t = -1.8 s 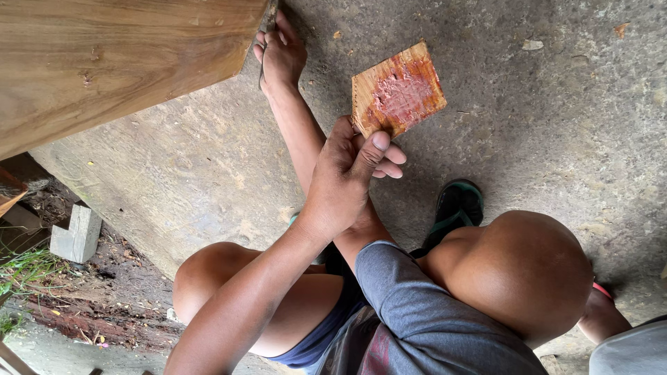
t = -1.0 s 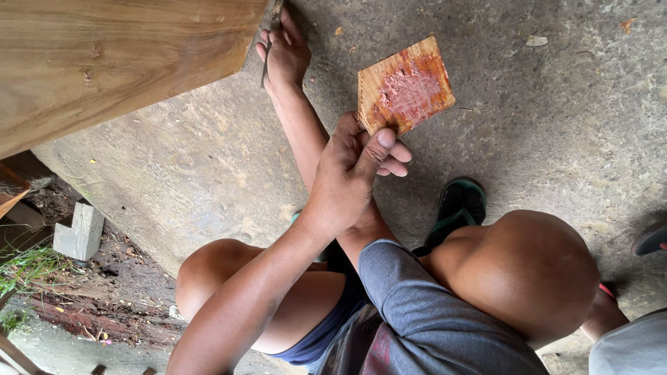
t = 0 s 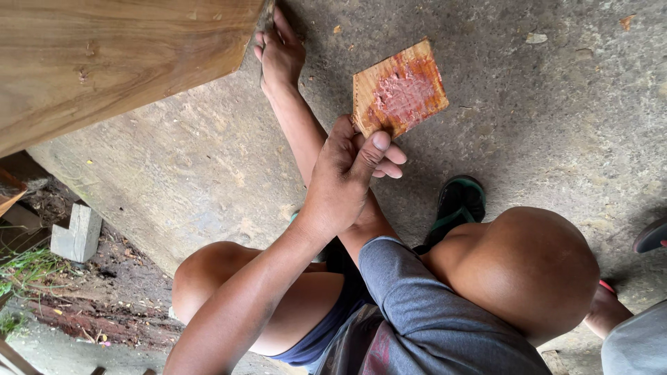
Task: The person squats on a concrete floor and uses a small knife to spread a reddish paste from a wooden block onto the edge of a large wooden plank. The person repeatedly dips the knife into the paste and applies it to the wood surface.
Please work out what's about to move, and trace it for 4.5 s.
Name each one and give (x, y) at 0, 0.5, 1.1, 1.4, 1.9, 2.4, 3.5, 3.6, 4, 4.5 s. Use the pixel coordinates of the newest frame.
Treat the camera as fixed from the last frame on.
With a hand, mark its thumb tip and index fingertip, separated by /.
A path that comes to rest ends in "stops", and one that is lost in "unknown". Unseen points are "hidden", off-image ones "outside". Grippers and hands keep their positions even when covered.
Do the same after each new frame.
small wooden block with reddish paste: (399, 92) (398, 89) (398, 90) (396, 87) (399, 93) (401, 88) (388, 89) (386, 92) (388, 91) (382, 92)
small metal knife: (264, 37) (259, 36) (262, 35) (265, 42) (266, 37) (267, 20) hidden hidden hidden (274, 27)
left hand: (382, 135)/(382, 131) (381, 136)/(382, 130) (381, 135)/(381, 134) (379, 133)/(380, 129) (384, 132)/(384, 129) (383, 131)/(385, 124) (372, 134)/(375, 129) (372, 133)/(374, 131) (372, 134)/(374, 129) (367, 132)/(370, 128)
right hand: (268, 30)/(275, 8) (263, 33)/(271, 6) (265, 29)/(272, 4) (271, 32)/(276, 11) (270, 26)/(272, 8) (273, 8)/outside (271, 7)/outside (273, 11)/outside (275, 8)/outside (279, 11)/outside

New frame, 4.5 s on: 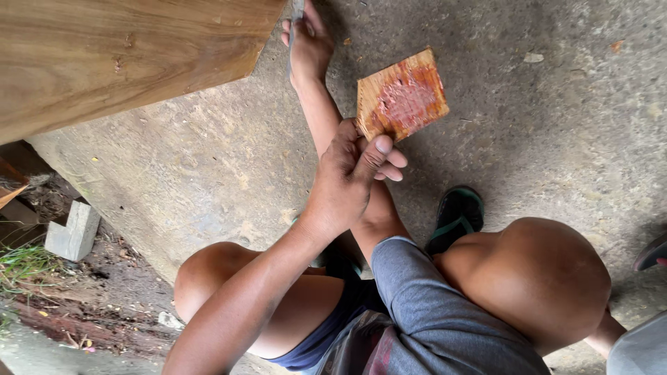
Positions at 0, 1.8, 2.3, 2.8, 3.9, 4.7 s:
small wooden block with reddish paste: (401, 99) (219, 67) (227, 51) (249, 49) outside outside
small metal knife: (293, 31) (310, 78) hidden hidden (192, 96) (219, 70)
left hand: (385, 136)/(386, 133) (220, 114)/(215, 94) (234, 101)/(230, 74) (247, 103)/(240, 75) (1, 121)/(35, 111) (25, 110)/(26, 106)
right hand: (299, 17)/outside (321, 112)/(321, 102) unknown

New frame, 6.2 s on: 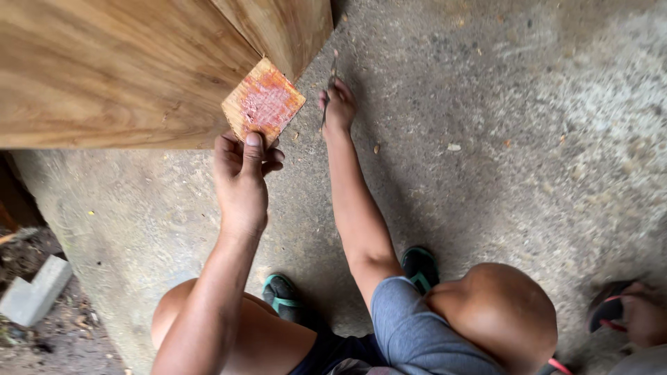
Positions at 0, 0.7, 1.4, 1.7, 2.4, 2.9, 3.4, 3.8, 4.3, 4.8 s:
small wooden block with reddish paste: (264, 104) (274, 100) (277, 101) (280, 102) (285, 105) stops
small metal knife: (330, 89) (321, 44) (320, 43) (311, 46) (315, 45) (327, 49) (320, 46) (320, 47) (316, 52) (306, 58)
left hand: (252, 134)/(254, 138) (260, 125)/(267, 130) (263, 126)/(267, 131) (265, 127)/(270, 130) (269, 129)/(273, 133) (270, 129)/(274, 133) (274, 130)/(277, 134) stops
right hand: (330, 88)/(334, 78) (317, 53)/(326, 40) (319, 51)/(328, 36) (310, 44)/(324, 28) (312, 49)/(321, 32) (325, 56)/(331, 33) (317, 47)/(323, 33) (319, 48)/(319, 37) (319, 50)/(319, 41) (311, 39)/(310, 36)

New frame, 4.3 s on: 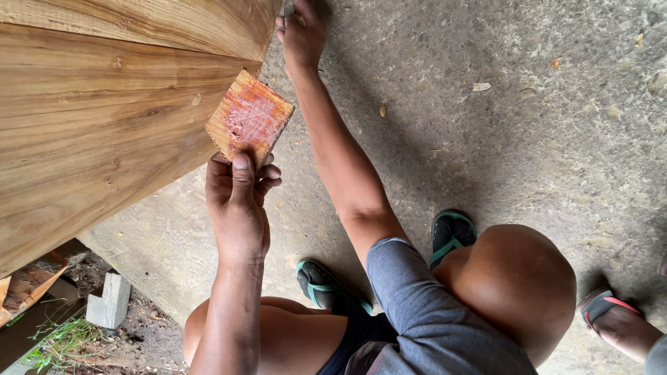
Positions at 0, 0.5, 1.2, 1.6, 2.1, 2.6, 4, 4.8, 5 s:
small metal knife: (288, 12) (278, 26) hidden hidden hidden hidden (278, 40) stops
right hand: (291, 8)/outside outside (285, 2)/(280, 0) outside/(275, 4) outside/(282, 14) (283, 4)/(278, 11) (285, 2)/(281, 11) (288, 8)/(285, 11) (290, 6)/(286, 9)

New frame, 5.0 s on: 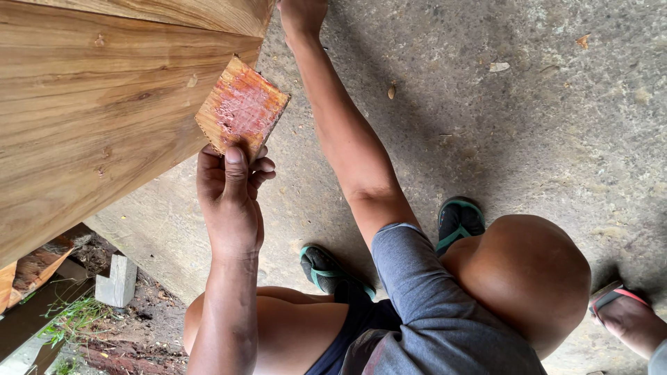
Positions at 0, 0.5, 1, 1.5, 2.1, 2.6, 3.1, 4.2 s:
small wooden block with reddish paste: (242, 108) (240, 110) (226, 108) (254, 131) (276, 144) (274, 137) (221, 122) (190, 113)
small metal knife: (281, 31) (282, 33) (274, 45) (261, 65) (269, 68) (313, 84) (363, 102) (362, 114)
left hand: (230, 150)/(238, 142) (227, 151)/(237, 143) (220, 149)/(228, 142) (248, 166)/(251, 161) (274, 181)/(273, 163) (267, 168)/(277, 152) (237, 165)/(243, 145) (220, 162)/(228, 131)

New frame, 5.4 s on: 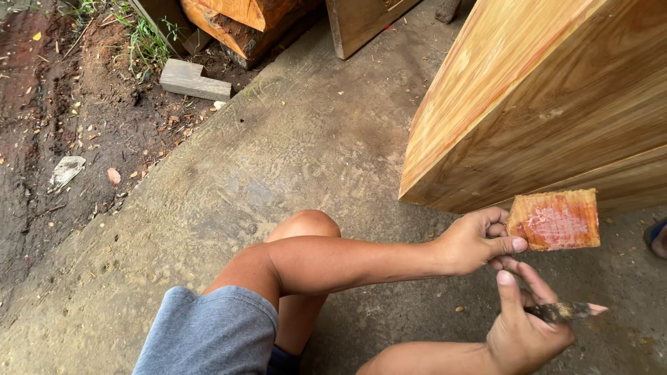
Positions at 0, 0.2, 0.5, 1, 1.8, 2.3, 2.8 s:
small wooden block with reddish paste: (553, 221) (555, 213) (557, 216) (561, 219) (562, 225) (547, 216) (531, 213)
small metal knife: (552, 311) (575, 326) (570, 318) (571, 316) (564, 308) (552, 294) (538, 300)
left hand: (523, 241)/(523, 229) (522, 238)/(524, 227) (525, 239)/(527, 229) (525, 241)/(528, 231) (527, 246)/(528, 237) (516, 238)/(517, 228) (514, 230)/(509, 226)
right hand: (506, 276)/(524, 268) (514, 274)/(530, 273) (517, 275)/(535, 277) (517, 274)/(534, 276) (515, 268)/(530, 271) (504, 260)/(519, 258) (505, 264)/(512, 265)

